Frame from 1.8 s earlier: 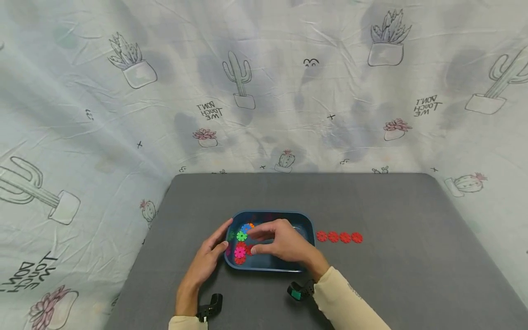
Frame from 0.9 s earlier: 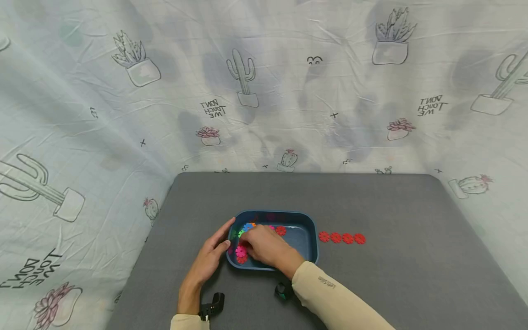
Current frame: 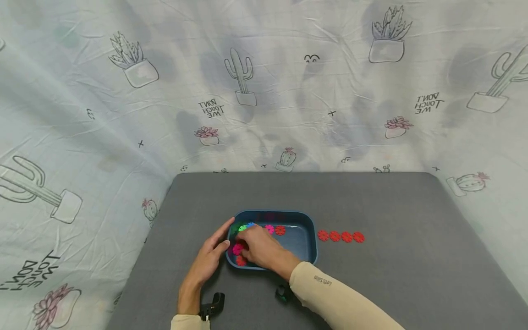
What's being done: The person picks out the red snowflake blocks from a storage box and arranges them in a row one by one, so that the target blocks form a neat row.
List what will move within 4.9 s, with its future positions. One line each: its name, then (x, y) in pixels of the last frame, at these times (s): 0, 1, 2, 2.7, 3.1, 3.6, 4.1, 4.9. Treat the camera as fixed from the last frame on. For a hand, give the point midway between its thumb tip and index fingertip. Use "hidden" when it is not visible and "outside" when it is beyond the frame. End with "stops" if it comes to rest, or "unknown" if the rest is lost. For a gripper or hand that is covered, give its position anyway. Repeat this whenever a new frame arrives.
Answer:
pink snowflake block: (238, 248) (245, 262) stops

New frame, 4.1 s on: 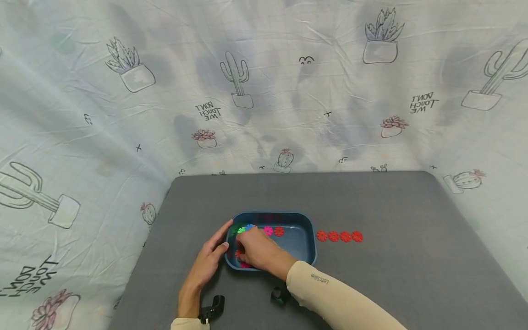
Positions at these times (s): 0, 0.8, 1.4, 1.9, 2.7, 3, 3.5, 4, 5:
red snowflake block: (239, 254) (239, 245) (280, 243) (356, 245) (384, 236) (373, 234) (369, 236) stops
right hand: (235, 257) (232, 249) (276, 246) (356, 246) (382, 237) (371, 236) (365, 239) (376, 234) (309, 235)

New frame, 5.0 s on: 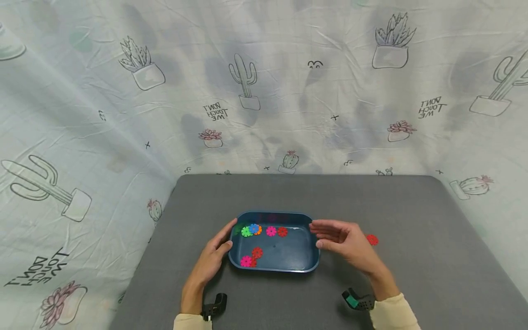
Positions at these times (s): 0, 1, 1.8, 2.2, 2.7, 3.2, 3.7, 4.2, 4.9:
red snowflake block: (257, 252) (257, 252) (245, 251) (241, 250) (239, 251) (242, 250) (244, 250) (239, 249) (241, 244)
right hand: (314, 236) (255, 260) (240, 251) (238, 253) (236, 254) (236, 255) (240, 254) (236, 254) (234, 247)

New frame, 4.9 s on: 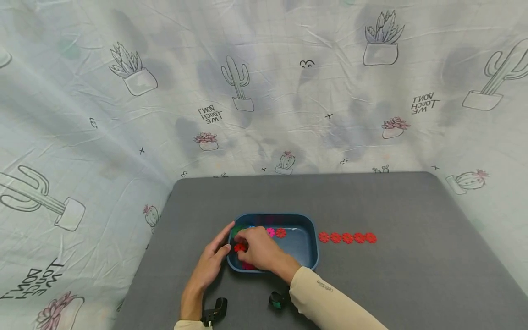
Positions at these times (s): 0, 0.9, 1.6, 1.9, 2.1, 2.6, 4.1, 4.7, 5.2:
red snowflake block: (239, 247) (306, 249) (392, 241) (395, 235) (391, 236) (383, 237) stops
right hand: (232, 250) (303, 251) (392, 243) (395, 238) (390, 238) (381, 240) (323, 228) (276, 233) (270, 242)

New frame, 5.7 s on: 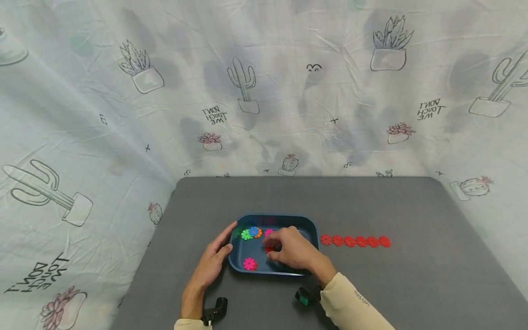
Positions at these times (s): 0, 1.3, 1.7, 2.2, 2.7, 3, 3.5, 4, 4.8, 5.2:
red snowflake block: (270, 248) (265, 248) (267, 250) (266, 249) (270, 248) (296, 247) (368, 245) (411, 242) (399, 241) (397, 241)
right hand: (263, 253) (259, 253) (259, 256) (258, 254) (263, 252) (290, 250) (365, 248) (408, 248) (395, 243) (396, 243)

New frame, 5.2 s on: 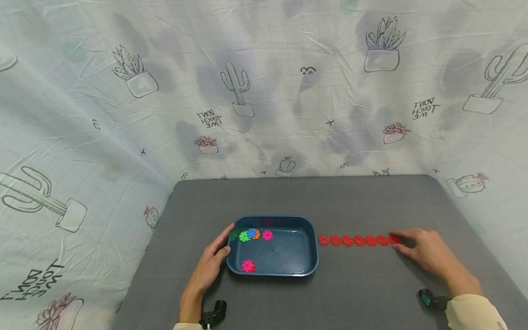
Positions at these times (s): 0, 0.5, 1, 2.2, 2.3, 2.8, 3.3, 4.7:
red snowflake block: (254, 268) (254, 268) (254, 268) (254, 268) (252, 267) (249, 264) (251, 260) (265, 253)
right hand: (393, 242) (401, 235) (353, 236) (247, 270) (245, 270) (242, 271) (244, 267) (260, 256)

